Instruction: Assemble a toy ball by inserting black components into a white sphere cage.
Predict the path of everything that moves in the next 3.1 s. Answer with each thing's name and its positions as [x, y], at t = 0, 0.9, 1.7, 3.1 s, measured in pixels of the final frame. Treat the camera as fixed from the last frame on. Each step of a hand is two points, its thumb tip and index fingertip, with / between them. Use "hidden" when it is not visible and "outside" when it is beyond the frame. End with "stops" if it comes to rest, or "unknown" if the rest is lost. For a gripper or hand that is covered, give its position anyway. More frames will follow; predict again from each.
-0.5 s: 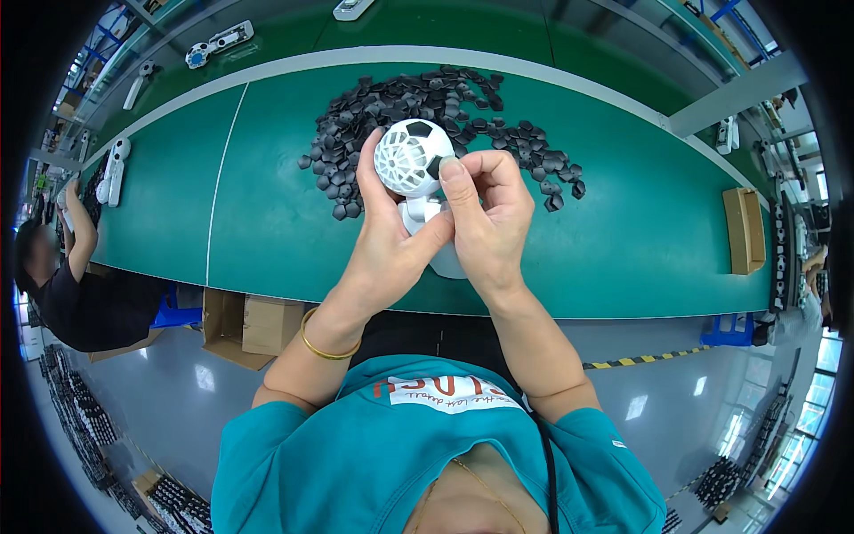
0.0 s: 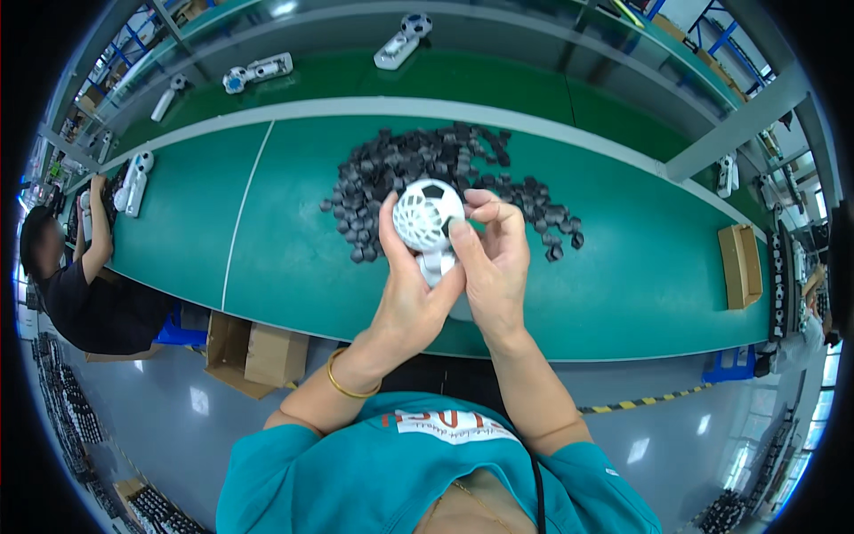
white toy with soccer-ball head and handle: [435, 247] [523, 101] [566, 82] [605, 96]
white ball-head toy with open handle: [259, 72] [259, 72] [290, 67] [290, 47]
white ball-head toy with open handle: [403, 41] [403, 41] [403, 41] [479, 45]
left hand: [460, 262]/[397, 193] [546, 81]/[508, 59] [271, 68]/[248, 65] [291, 70]/[296, 76]
right hand: [459, 223]/[473, 205] [524, 155]/[540, 129] [581, 106]/[591, 89] [514, 81]/[521, 65]

